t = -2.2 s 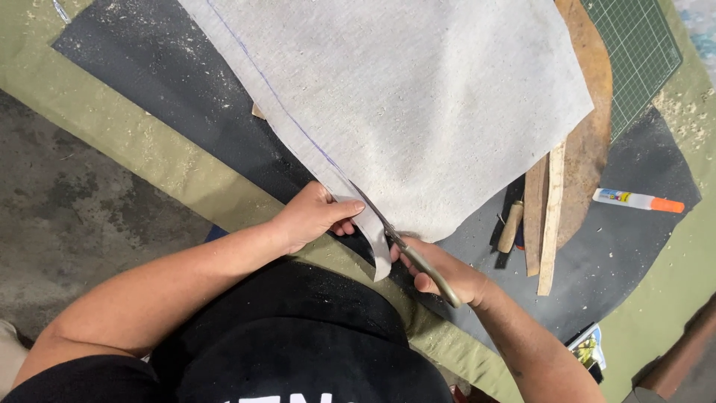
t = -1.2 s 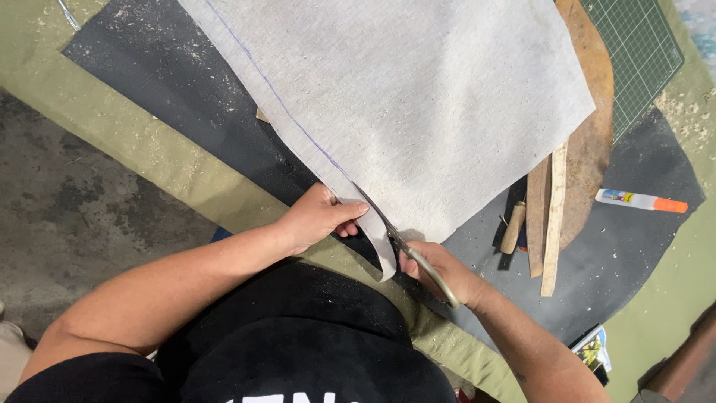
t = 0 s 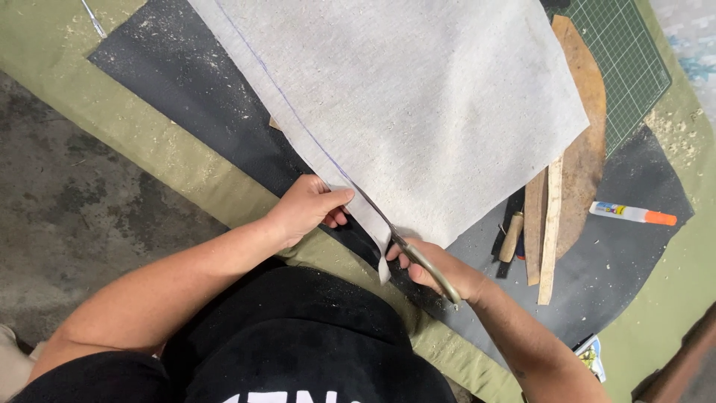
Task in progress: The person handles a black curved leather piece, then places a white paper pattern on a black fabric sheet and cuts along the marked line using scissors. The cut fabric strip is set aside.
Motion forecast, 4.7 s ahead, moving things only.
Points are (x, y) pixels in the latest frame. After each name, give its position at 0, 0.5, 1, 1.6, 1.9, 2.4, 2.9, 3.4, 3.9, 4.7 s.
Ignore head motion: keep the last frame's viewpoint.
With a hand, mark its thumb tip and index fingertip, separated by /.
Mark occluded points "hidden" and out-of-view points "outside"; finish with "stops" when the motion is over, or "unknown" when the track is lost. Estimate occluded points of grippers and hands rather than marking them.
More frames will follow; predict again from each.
large metal scissors: (399, 240) (396, 237) (397, 239) (395, 238) (388, 228) (383, 227) (385, 229) (383, 227) (382, 220) (374, 216)
white fabric sheet with blue line: (411, 90) (407, 87) (407, 87) (405, 86) (401, 84) (396, 84) (397, 83) (395, 81) (392, 79) (389, 77)
left hand: (353, 196)/(354, 198) (354, 195)/(355, 198) (355, 197)/(355, 198) (353, 195)/(354, 199) (354, 198)/(354, 202) (355, 200)/(356, 203) (354, 203)/(357, 202) (334, 167)/(336, 165) stops
right hand: (413, 263)/(391, 260) (405, 252)/(386, 258) (400, 246)/(398, 266) (400, 248)/(388, 262) (398, 250)/(382, 256) (390, 243)/(374, 252) (387, 241)/(386, 265) (386, 241)/(380, 262) (390, 244)/(372, 244) (383, 239)/(367, 241)

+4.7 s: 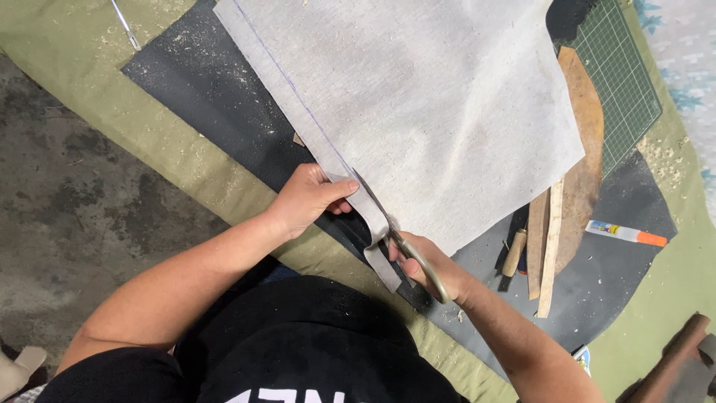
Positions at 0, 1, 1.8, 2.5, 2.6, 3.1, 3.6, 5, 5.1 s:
large metal scissors: (395, 233) (395, 238) (383, 216) (381, 217) (381, 217) (380, 217) (380, 220) (381, 204) (379, 203)
left hand: (358, 188)/(360, 179) (351, 173)/(349, 170) (346, 168)/(345, 169) (346, 171)/(347, 169) (347, 172)/(348, 169) (347, 171)/(347, 168) (347, 172)/(348, 169) (339, 159)/(340, 154) (339, 159)/(340, 155)
right hand: (408, 257)/(384, 256) (392, 247)/(398, 269) (405, 246)/(372, 233) (398, 241)/(375, 246) (401, 243)/(374, 244) (406, 256)/(366, 239) (395, 244)/(371, 251) (393, 233)/(369, 223) (389, 230)/(366, 219)

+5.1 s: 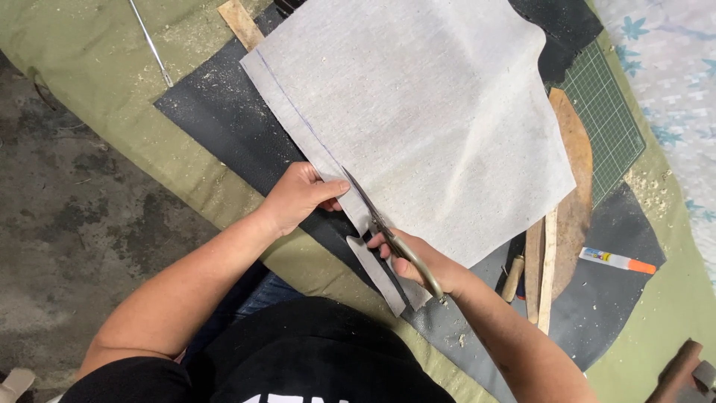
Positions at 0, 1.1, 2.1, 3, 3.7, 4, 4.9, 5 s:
large metal scissors: (386, 232) (383, 229) (385, 253) (383, 283) (384, 262) (405, 283) (375, 262) (373, 253)
white fabric sheet with blue line: (418, 129) (418, 129) (432, 136) (433, 156) hidden hidden (437, 155) (437, 143)
left hand: (348, 189)/(348, 185) (351, 190)/(353, 183) (323, 167)/(316, 166) (322, 163)/(315, 161) unknown
right hand: (398, 259)/(372, 246) (383, 240)/(380, 257) (369, 263)/(377, 268) (373, 308)/(370, 287) (385, 281)/(377, 280) (404, 323)/(382, 286) (351, 279)/(373, 283) (351, 270)/(374, 277)

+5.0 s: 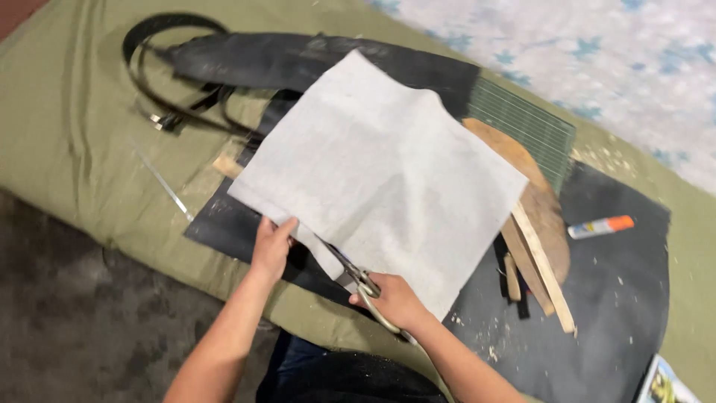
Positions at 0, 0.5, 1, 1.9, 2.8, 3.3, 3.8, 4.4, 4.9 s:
large metal scissors: (361, 280) (362, 278) (363, 273) (354, 265) (342, 254) (343, 256) (345, 257) (349, 260) (337, 248)
white fabric sheet with blue line: (380, 185) (380, 175) (372, 175) (369, 179) stops
left hand: (297, 219)/(287, 203) (199, 174)/(173, 160) (305, 242)/(310, 249) (315, 240)/(303, 225) (319, 244)/(306, 228) (320, 245)/(307, 229) (320, 245)/(307, 230) (299, 227)/(286, 215) (300, 229)/(285, 211)
right hand: (346, 297)/(371, 301) (350, 292)/(375, 295) (364, 292)/(366, 295) (362, 292)/(355, 286) (355, 269)/(352, 279) (352, 268)/(356, 283) (348, 268)/(359, 285) (350, 271)/(358, 286) (344, 259)/(344, 272)

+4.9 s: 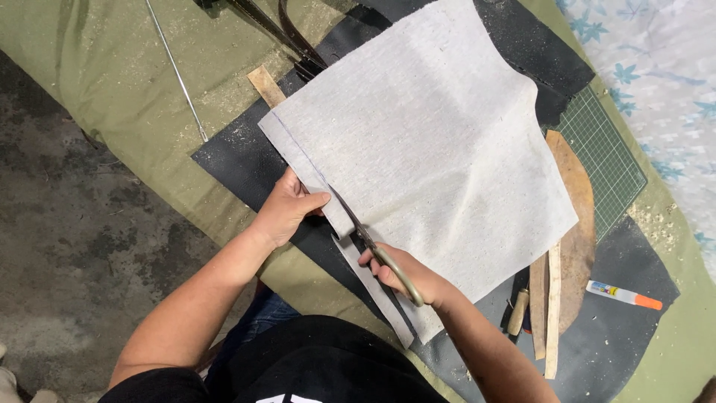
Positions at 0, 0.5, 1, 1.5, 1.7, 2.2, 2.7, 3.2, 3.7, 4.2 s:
large metal scissors: (368, 241) (359, 228) (360, 231) (359, 230) (357, 228) stops
left hand: (328, 197)/(317, 169) (329, 197)/(318, 168) (329, 202)/(320, 171) (330, 204)/(322, 172) (331, 204)/(322, 172) (330, 206)/(323, 173) (330, 206)/(324, 172) (331, 206)/(324, 171) (308, 167)/(294, 129) (307, 169)/(294, 133)
right hand: (379, 266)/(362, 263) (371, 260)/(355, 249) (368, 250)/(360, 261) (369, 256)/(354, 253) (369, 256)/(350, 246) (369, 252)/(351, 247) (362, 242)/(353, 254) (355, 238)/(356, 256) (355, 237)/(354, 257) (356, 244)/(349, 244)

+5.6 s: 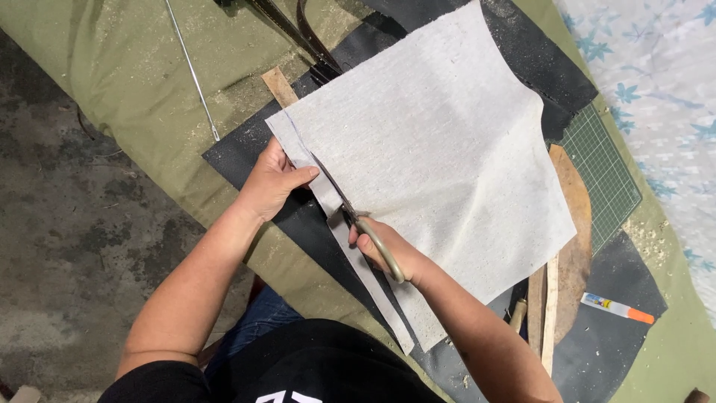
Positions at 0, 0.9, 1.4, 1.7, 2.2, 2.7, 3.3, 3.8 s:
large metal scissors: (354, 216) (350, 218) (346, 212) (347, 212) (339, 203) (338, 205) stops
white fabric sheet with blue line: (427, 170) (434, 174) (447, 187) (449, 186) (452, 186) (451, 185) (451, 187) (445, 186)
left hand: (317, 172)/(303, 134) (314, 166)/(301, 132) (306, 159)/(293, 123) (304, 161)/(290, 122) (307, 161)/(292, 122) (307, 162)/(292, 122) (303, 155)/(282, 111) (290, 146)/(273, 113)
right hand: (360, 231)/(346, 239) (347, 225)/(352, 247) (344, 228)/(346, 245) (346, 230)/(341, 243) (328, 220)/(328, 226) (335, 212)/(338, 235) (335, 210)/(340, 235) (336, 215)/(338, 241)

